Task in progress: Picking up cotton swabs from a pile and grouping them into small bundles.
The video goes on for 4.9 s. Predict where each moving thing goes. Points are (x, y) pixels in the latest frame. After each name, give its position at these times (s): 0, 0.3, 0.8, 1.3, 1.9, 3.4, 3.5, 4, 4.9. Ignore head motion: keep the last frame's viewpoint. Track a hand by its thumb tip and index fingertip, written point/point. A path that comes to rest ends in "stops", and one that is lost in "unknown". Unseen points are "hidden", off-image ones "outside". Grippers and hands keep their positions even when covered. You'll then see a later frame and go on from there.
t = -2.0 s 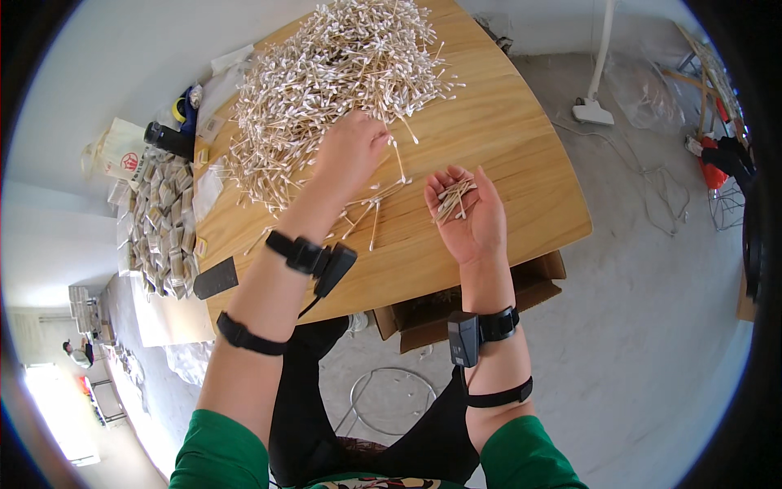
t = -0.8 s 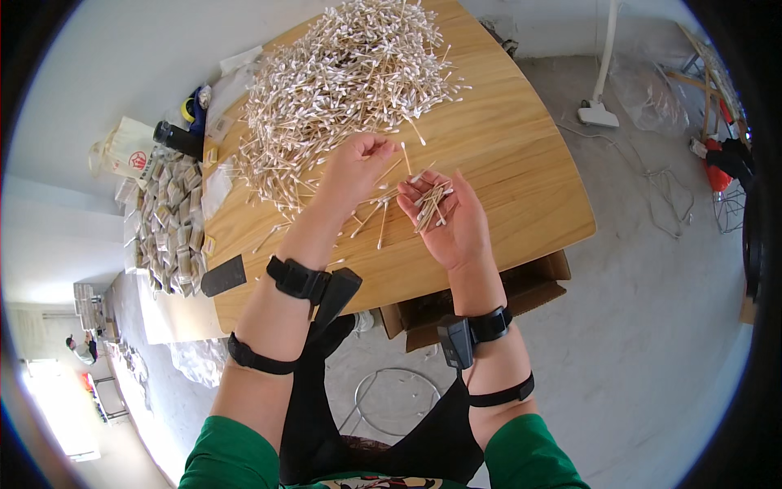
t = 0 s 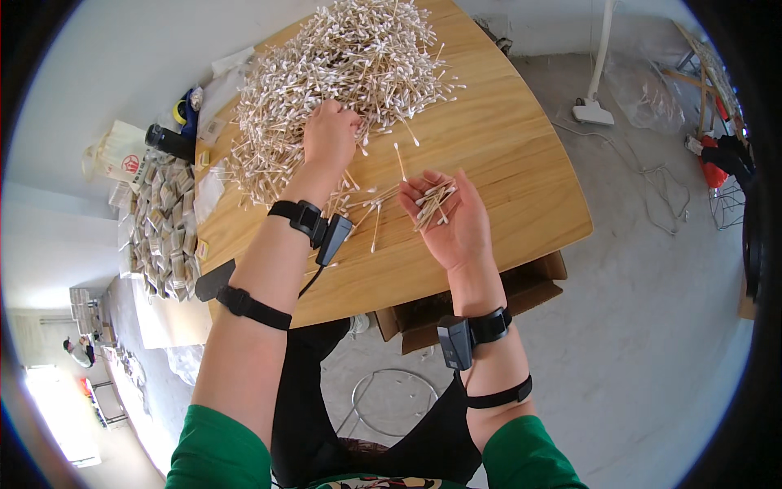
small bunch of cotton swabs: (434, 203) (435, 203) (435, 204) (425, 205) (456, 206) (445, 267) (444, 304) hidden hidden
left hand: (354, 124)/(354, 122) (354, 132)/(355, 129) (344, 144)/(338, 142) (363, 136)/(352, 136) (342, 162)/(334, 166) (388, 204)/(376, 203) (380, 209)/(368, 210) (404, 305)/(397, 306) (434, 363)/(444, 345)
right hand: (461, 172)/(431, 175) (463, 173)/(433, 177) (463, 172)/(432, 174) (457, 172)/(423, 176) (468, 174)/(454, 188) (435, 226)/(439, 258) (423, 268)/(436, 293) (435, 283)/(424, 301) (462, 194)/(461, 196)

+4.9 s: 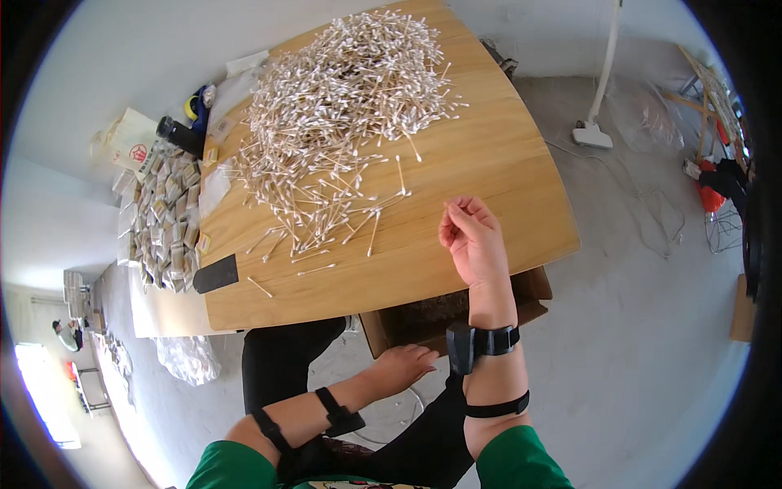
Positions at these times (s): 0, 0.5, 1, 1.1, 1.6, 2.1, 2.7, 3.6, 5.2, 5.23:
small bunch of cotton swabs: hidden hidden hidden hidden hidden hidden (445, 220) (440, 218) (424, 222) (430, 222)
left hand: (419, 368)/(429, 351) (362, 258)/(357, 221) (323, 258)/(324, 237) (311, 220)/(312, 211) (318, 187)/(316, 181) (338, 223)/(335, 219) (350, 226)/(355, 211) (350, 174)/(343, 170) (334, 200)/(327, 200) (331, 204)/(323, 203)
right hand: (452, 204)/(451, 206) (406, 211)/(402, 194) (427, 204)/(426, 198) (426, 203)/(426, 197) (428, 204)/(425, 197) (387, 210)/(370, 214) (464, 189)/(447, 197) (457, 189)/(444, 195) (439, 194)/(416, 197) (445, 192)/(424, 196)

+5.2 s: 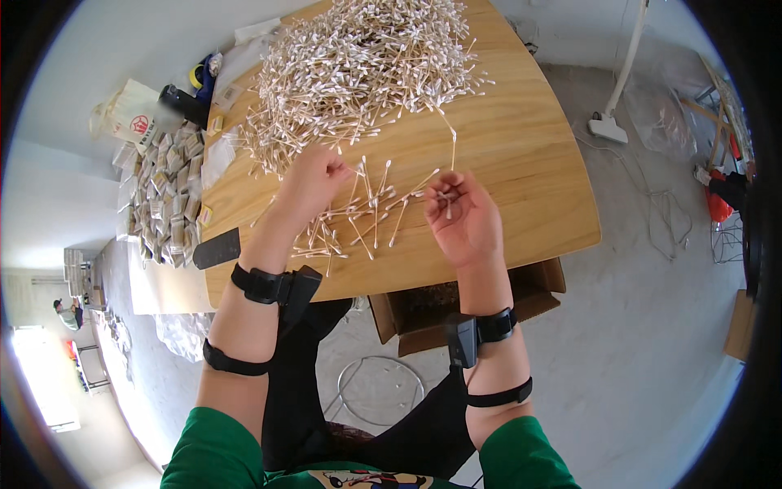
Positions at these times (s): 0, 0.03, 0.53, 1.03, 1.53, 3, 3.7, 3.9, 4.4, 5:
small bunch of cotton swabs: (448, 202) (455, 202) (462, 198) (446, 196) (480, 192) (424, 210) (455, 207) (452, 207) (506, 205) (481, 203)
left hand: (352, 173)/(343, 172) (347, 176)/(339, 175) (383, 185)/(369, 181) (402, 170)/(394, 166) (390, 198)/(386, 194) (415, 179)/(416, 179) (447, 184)/(441, 175) (441, 179)/(440, 177) (424, 193)/(422, 187) (332, 140)/(332, 141)
right hand: (465, 173)/(441, 175) (472, 172)/(451, 174) (479, 171)/(464, 176) (474, 169)/(445, 167) (507, 169)/(485, 167) (435, 178)/(420, 185) (461, 170)/(454, 182) (460, 171)/(451, 184) (524, 170)/(509, 179) (501, 172)/(486, 176)

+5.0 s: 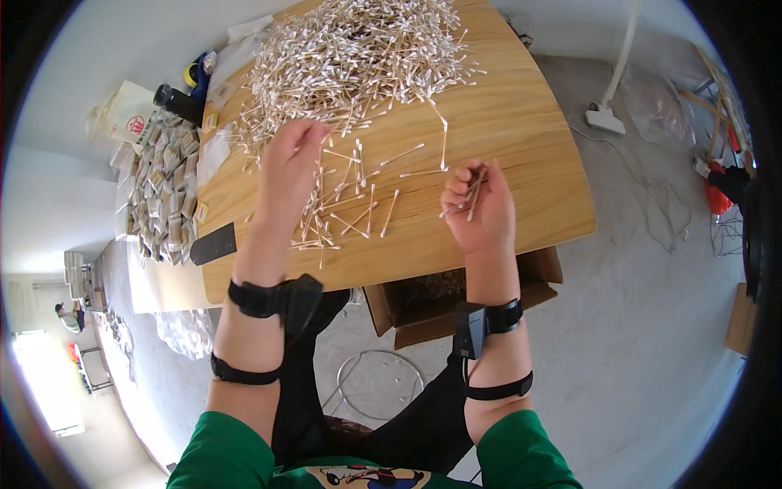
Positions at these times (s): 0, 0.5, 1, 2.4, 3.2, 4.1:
small bunch of cotton swabs: (473, 193) (497, 196) (491, 194) (430, 206) (416, 205) (444, 193)
single cotton swab: (262, 258) (264, 260) (298, 244) hidden hidden hidden
left hand: (323, 134)/(324, 135) (263, 266)/(260, 255) (305, 245)/(298, 239) (322, 226)/(324, 218) (315, 181)/(310, 172) (320, 181)/(310, 178)
right hand: (493, 162)/(477, 166) (510, 157)/(499, 173) (505, 153)/(491, 170) (450, 167)/(424, 178) (441, 168)/(412, 179) (472, 159)/(448, 166)

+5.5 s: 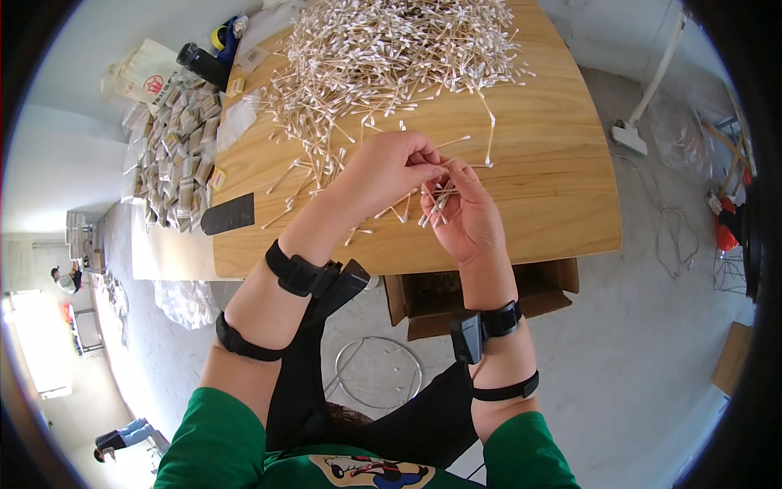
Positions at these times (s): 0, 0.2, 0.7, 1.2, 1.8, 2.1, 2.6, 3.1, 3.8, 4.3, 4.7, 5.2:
small bunch of cotton swabs: (441, 199) (452, 192) (480, 192) (427, 200) (456, 191) (443, 195) (471, 190) stops
left hand: (433, 172)/(429, 167) (417, 156)/(411, 151) (337, 200)/(333, 194) (363, 174)/(358, 165) (334, 166)/(331, 161) (362, 163)/(356, 155) (306, 184)/(300, 180) (294, 176)/(289, 167) (307, 195)/(302, 191) (314, 155)/(320, 145) (273, 152)/(269, 150) (309, 132)/(305, 125)
right hand: (461, 163)/(443, 164) (468, 163)/(458, 166) (497, 161)/(486, 163) (455, 163)/(429, 171) (485, 160)/(462, 166) (472, 160)/(446, 167) (497, 161)/(478, 166) stops

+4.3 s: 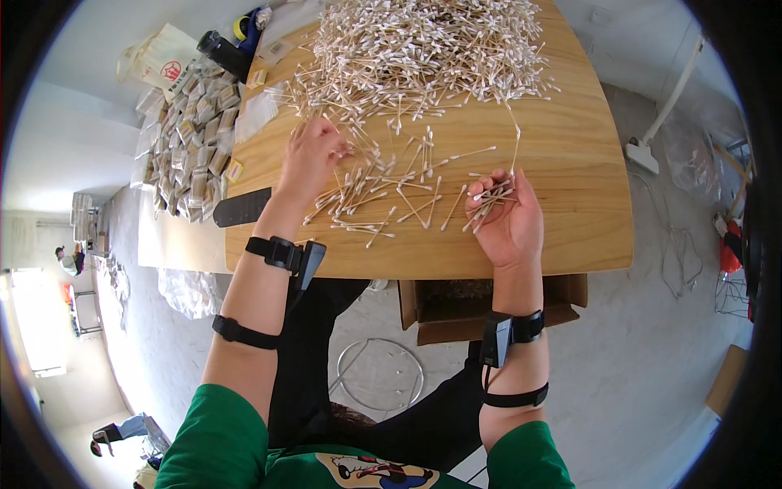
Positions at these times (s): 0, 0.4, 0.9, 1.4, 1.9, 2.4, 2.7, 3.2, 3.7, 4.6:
small bunch of cotton swabs: (492, 199) (493, 199) (493, 198) (490, 199) (487, 200) (452, 205) (463, 205) (477, 202) stops
left hand: (337, 153)/(345, 144) (296, 147)/(291, 145) (333, 130)/(329, 122) (337, 155)/(328, 152) (345, 140)/(333, 142) (381, 169)/(371, 165) (338, 133)/(328, 131) (357, 150)/(350, 150) (358, 152)/(349, 150) (376, 150)/(371, 148)

